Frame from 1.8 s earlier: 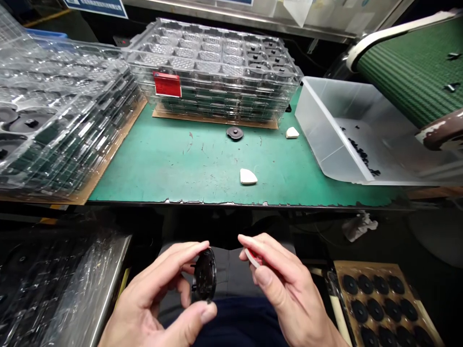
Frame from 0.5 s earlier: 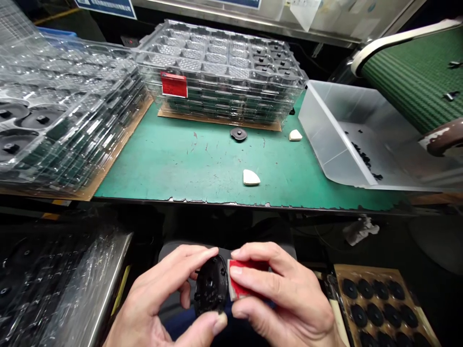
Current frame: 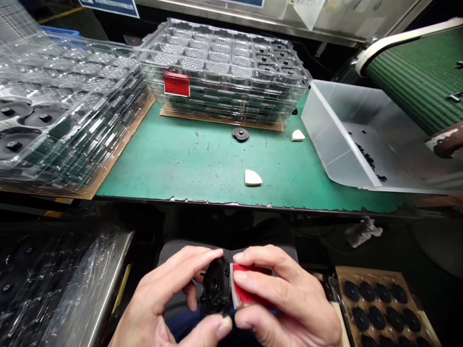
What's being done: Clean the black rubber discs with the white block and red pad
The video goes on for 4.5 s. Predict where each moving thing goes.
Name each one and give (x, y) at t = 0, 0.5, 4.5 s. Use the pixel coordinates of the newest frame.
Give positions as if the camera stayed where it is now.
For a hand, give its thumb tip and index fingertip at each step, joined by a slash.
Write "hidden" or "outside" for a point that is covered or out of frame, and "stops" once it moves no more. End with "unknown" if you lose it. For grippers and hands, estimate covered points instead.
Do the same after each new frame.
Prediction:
black rubber disc: (216, 286) (218, 289) (205, 293)
red pad: (245, 285) (247, 288) (314, 171)
left hand: (215, 306)/(226, 257) (219, 310)/(227, 258) (195, 314)/(222, 250)
right hand: (244, 319)/(238, 280) (241, 314)/(238, 280) (302, 171)/(301, 163)

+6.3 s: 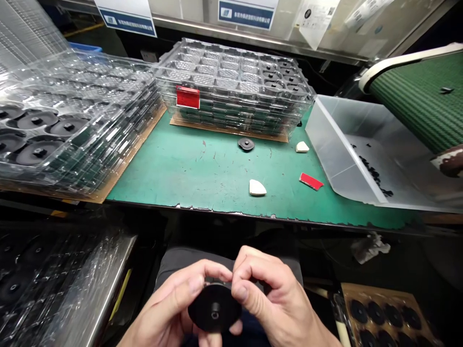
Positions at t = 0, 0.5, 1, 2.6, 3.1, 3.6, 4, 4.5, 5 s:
black rubber disc: (215, 308) (218, 274) (219, 300) hidden (192, 277) (202, 280) (196, 287) (188, 287) (189, 290)
white wedge-shaped block: (257, 188) (257, 188) (257, 188) (257, 188) (265, 197) (236, 267) (219, 318) (212, 314) (216, 286)
right hand: (232, 284)/(239, 306) (238, 267)/(238, 292) (243, 265)/(240, 299) (242, 232)/(241, 262) (270, 191)/(249, 196) (231, 286)/(222, 290) (223, 296)/(215, 301) (218, 301)/(205, 302) (215, 296)/(201, 297)

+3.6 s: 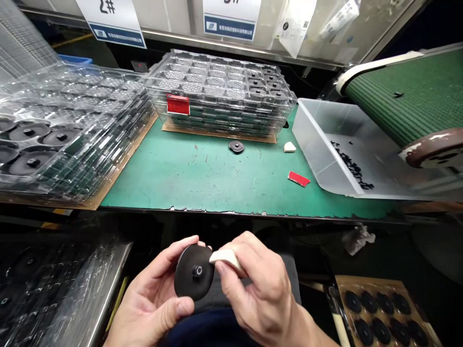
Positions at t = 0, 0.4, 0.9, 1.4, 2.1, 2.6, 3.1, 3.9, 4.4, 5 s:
black rubber disc: (195, 273) (189, 280) (182, 282) (183, 285) (175, 266) (182, 289) (174, 266) (177, 301) (179, 310) (178, 271)
white wedge-shaped block: (226, 259) (210, 305) (203, 303) (205, 279) (205, 284) (193, 261) (182, 287) (160, 287) (153, 292) (183, 257)
left hand: (195, 288)/(190, 242) (179, 285)/(190, 247) (171, 262)/(192, 250) (174, 262)/(194, 254) (168, 251)/(187, 241) (169, 258)/(196, 253) (161, 250)/(183, 239) (175, 255)/(194, 270) (179, 257)/(198, 274) (164, 257)/(183, 243)
right hand: (221, 277)/(213, 281) (214, 286)/(206, 291) (210, 292)/(198, 293) (208, 288)/(194, 290) (215, 289)/(199, 276) (207, 275)/(194, 264) (205, 276)/(192, 270) (184, 283)/(177, 276) (175, 291)/(173, 279) (199, 260)/(197, 266)

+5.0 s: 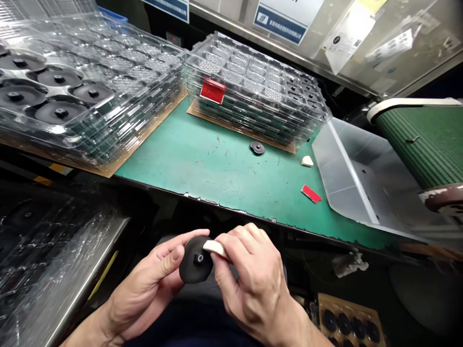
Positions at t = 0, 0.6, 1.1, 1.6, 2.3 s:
black rubber disc: (197, 259) (198, 250) (185, 247) (197, 251) (225, 257)
white wedge-shaped block: (216, 249) (212, 263) (208, 254) (267, 182) (282, 183)
left hand: (187, 243)/(200, 232) (194, 256)/(196, 228) (187, 262)/(177, 222) (181, 248)/(191, 221) (220, 251)/(216, 234)
right hand: (220, 253)/(216, 258) (214, 257)/(214, 272) (215, 255)/(211, 265) (271, 196)/(263, 183) (236, 259)/(247, 286)

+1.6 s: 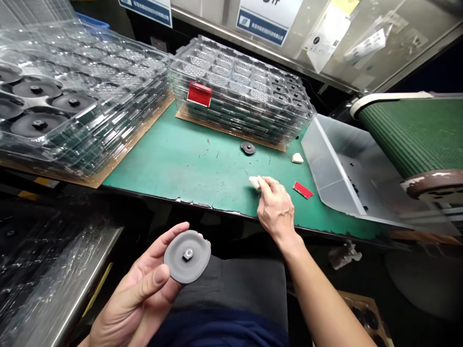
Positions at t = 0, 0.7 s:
black rubber disc: (187, 256) (217, 260)
white wedge-shaped block: (255, 182) (270, 182)
left hand: (170, 256)/(182, 226) (211, 254)/(208, 237)
right hand: (262, 195)/(254, 183) (227, 261)/(240, 287)

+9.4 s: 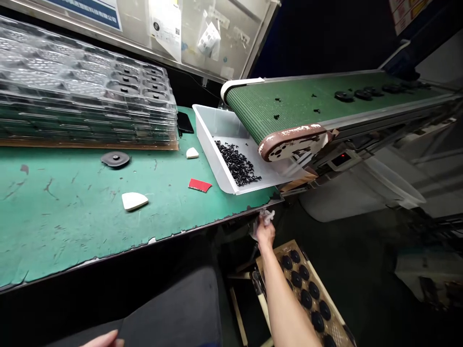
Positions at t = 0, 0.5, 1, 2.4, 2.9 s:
air gun wrapped in white cloth: (263, 222) (237, 251) outside (253, 249) hidden

